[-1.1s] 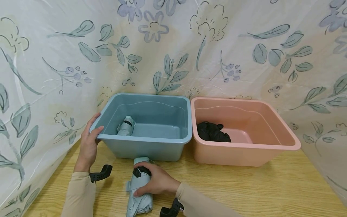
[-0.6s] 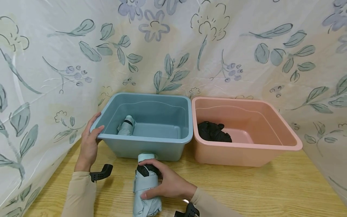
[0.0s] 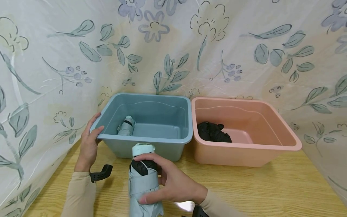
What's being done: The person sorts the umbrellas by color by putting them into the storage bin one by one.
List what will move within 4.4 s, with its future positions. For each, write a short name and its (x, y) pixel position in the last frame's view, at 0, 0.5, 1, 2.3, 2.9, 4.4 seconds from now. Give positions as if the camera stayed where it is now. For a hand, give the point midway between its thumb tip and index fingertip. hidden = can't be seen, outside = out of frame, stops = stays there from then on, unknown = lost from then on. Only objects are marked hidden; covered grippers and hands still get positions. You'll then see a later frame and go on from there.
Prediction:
light blue folded umbrella: (145, 184) (140, 146) (138, 111) (129, 124) (133, 129) (138, 128)
right hand: (138, 177) (134, 135) (134, 101) (127, 118) (129, 122) (138, 112)

